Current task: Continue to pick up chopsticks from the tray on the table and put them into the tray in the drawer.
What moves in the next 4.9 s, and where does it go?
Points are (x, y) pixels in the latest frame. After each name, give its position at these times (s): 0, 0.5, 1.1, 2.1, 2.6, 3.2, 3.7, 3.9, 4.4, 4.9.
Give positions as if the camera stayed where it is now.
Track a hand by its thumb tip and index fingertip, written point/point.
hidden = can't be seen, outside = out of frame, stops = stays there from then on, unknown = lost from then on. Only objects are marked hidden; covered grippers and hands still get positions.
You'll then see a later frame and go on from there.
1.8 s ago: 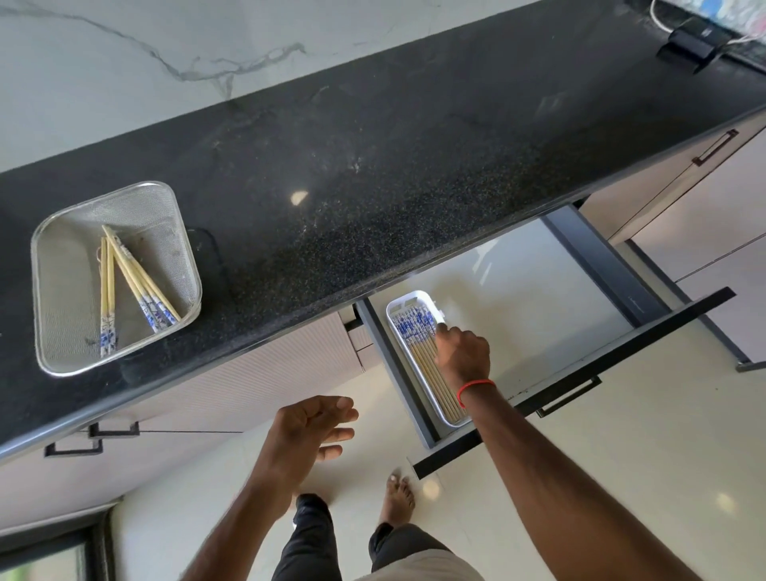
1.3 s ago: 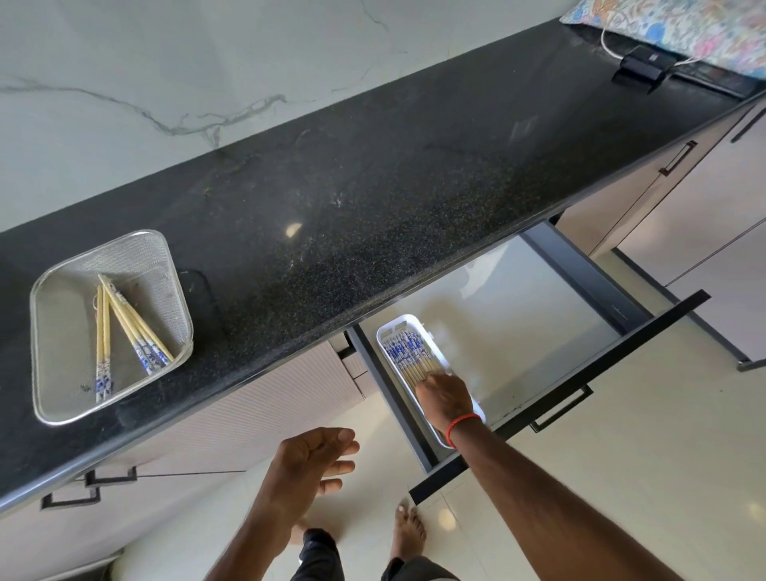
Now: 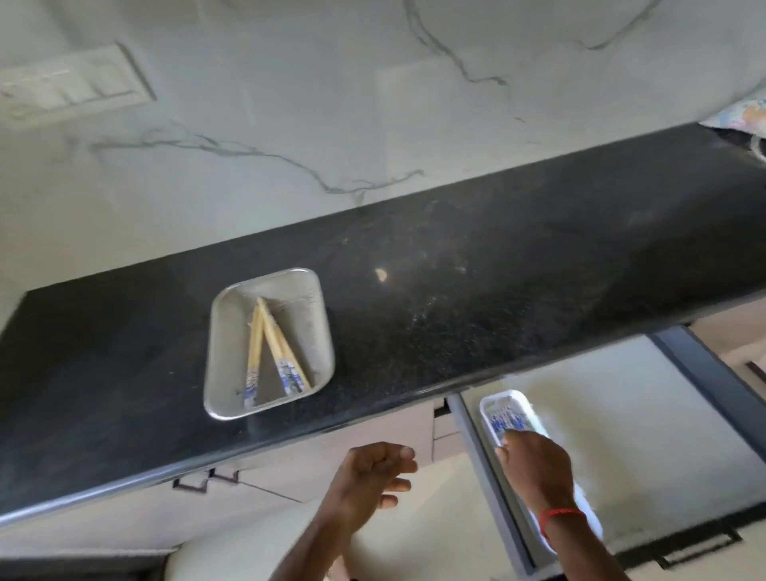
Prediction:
blue-patterned wooden chopstick: (275, 347) (275, 347) (275, 341) (231, 319) (214, 360) (230, 375) (228, 381) (225, 381) (227, 378) (255, 368)
blue-patterned wooden chopstick: (251, 356) (251, 356) (251, 356) (251, 356) (255, 357) (237, 333) (232, 372) (223, 379) (220, 376) (249, 366)
blue-patterned wooden chopstick: (286, 347) (286, 347) (286, 347) (286, 347) hidden hidden hidden hidden (279, 343) (248, 364)
left hand: (406, 446)/(412, 455) (268, 358)/(286, 360) (207, 343)/(222, 352) (211, 319)/(224, 314) (190, 341)/(200, 336) (203, 353)/(221, 349) (208, 362)/(222, 361) (201, 361)/(218, 358) (202, 359)/(218, 354) (236, 355)/(248, 352)
right hand: (503, 465)/(511, 465) (326, 342)/(334, 342) (273, 360)/(282, 357) (193, 274)/(195, 269) (239, 357)/(248, 337) (229, 339)/(215, 331) (217, 340)/(204, 332) (223, 341)/(221, 334) (274, 346)/(272, 337) (236, 373)/(233, 351)

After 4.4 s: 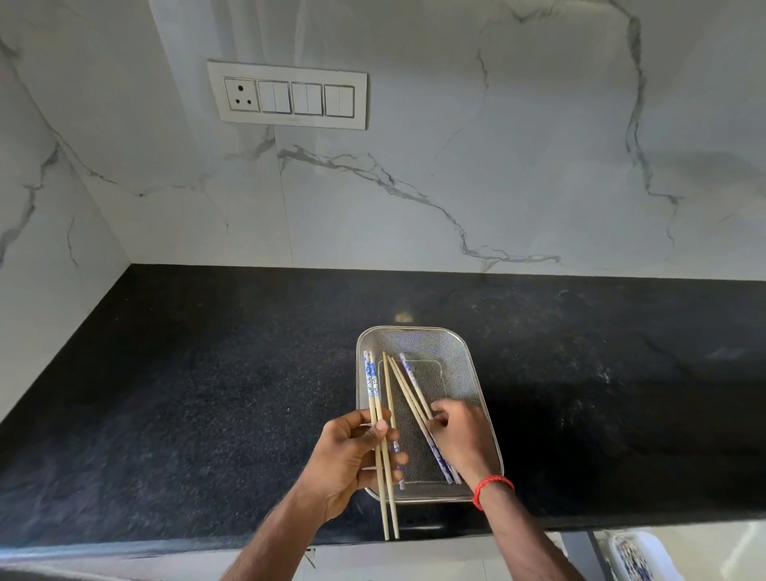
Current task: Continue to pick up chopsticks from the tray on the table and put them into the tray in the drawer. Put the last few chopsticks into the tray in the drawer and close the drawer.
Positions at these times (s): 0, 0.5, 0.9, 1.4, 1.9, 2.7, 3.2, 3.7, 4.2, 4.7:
blue-patterned wooden chopstick: (378, 446) (423, 443) (498, 482) outside outside outside outside hidden hidden hidden
blue-patterned wooden chopstick: (384, 446) (424, 444) (490, 479) outside outside outside outside hidden hidden hidden
blue-patterned wooden chopstick: (429, 414) (434, 446) (499, 483) outside outside outside outside hidden hidden hidden
left hand: (386, 427)/(394, 422) (428, 434)/(433, 432) (498, 473)/(497, 461) outside outside outside outside outside outside (450, 444)/(455, 450)
right hand: (430, 420)/(426, 407) (429, 458)/(431, 432) (490, 504)/(498, 475) outside outside outside outside outside (646, 550)/(651, 549) (461, 445)/(463, 435)

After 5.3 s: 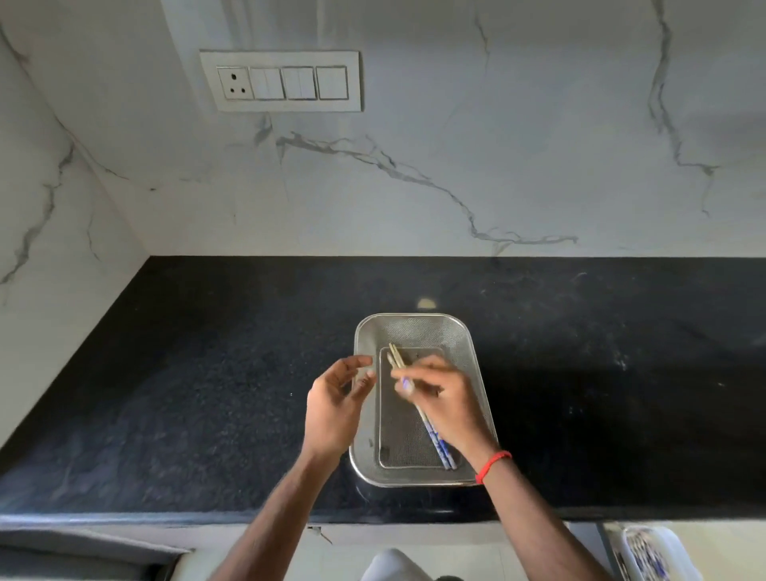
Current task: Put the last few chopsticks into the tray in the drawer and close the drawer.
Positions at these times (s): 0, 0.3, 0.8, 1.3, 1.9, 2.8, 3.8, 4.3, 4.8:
blue-patterned wooden chopstick: (403, 381) (399, 368) (382, 389) (376, 403) (376, 413) (407, 419) (566, 529) outside outside
blue-patterned wooden chopstick: (425, 407) (425, 407) (424, 403) (406, 393) (381, 414) (412, 423) (589, 545) outside outside
blue-patterned wooden chopstick: (420, 410) (420, 410) (420, 410) (420, 410) (420, 403) (421, 404) (576, 540) outside outside
left hand: (371, 372)/(373, 364) (407, 372)/(415, 360) (388, 378)/(395, 376) (379, 384)/(397, 388) (384, 395)/(394, 397) (416, 403)/(427, 407) (614, 543)/(617, 535) outside outside
right hand: (398, 390)/(391, 377) (402, 332)/(401, 320) (424, 431)/(430, 406) (420, 376)/(411, 365) (409, 387)/(409, 367) (426, 381)/(422, 369) (607, 493)/(599, 481) outside outside

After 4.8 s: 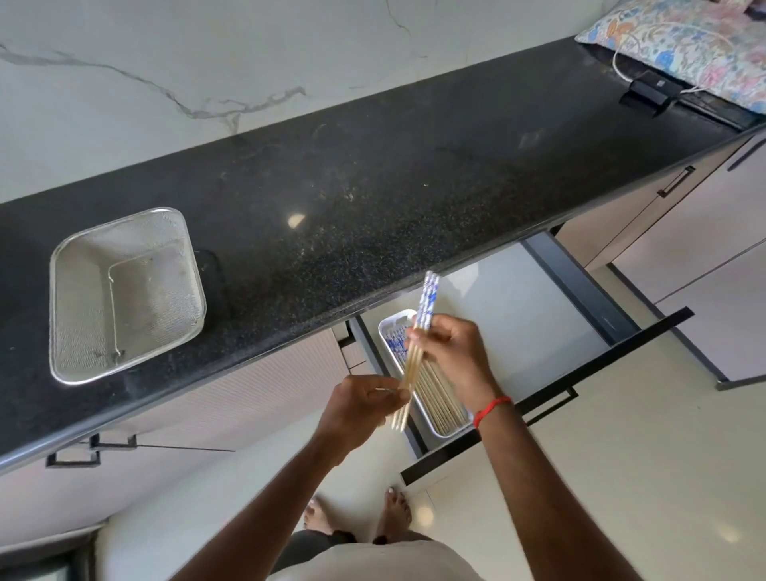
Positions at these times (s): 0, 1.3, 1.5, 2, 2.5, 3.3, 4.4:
blue-patterned wooden chopstick: (412, 350) (423, 372) hidden hidden hidden hidden hidden
blue-patterned wooden chopstick: (415, 351) (426, 371) hidden hidden hidden hidden hidden
blue-patterned wooden chopstick: (420, 352) (429, 370) hidden hidden hidden hidden hidden
dark-framed drawer with black handle: (505, 350) (505, 350) (505, 350) (505, 350) (493, 351) (497, 329) (460, 294)
left hand: (404, 392)/(404, 389) (371, 420)/(370, 418) (367, 420)/(366, 418) (374, 418)/(374, 417) (409, 463)/(399, 437) (400, 448)/(395, 434) (351, 368)/(350, 373)
right hand: (410, 337)/(410, 327) (430, 361)/(425, 364) (425, 361)/(422, 363) (420, 371)/(422, 372) (490, 428)/(531, 405) (469, 405)/(498, 384) (428, 314)/(427, 308)

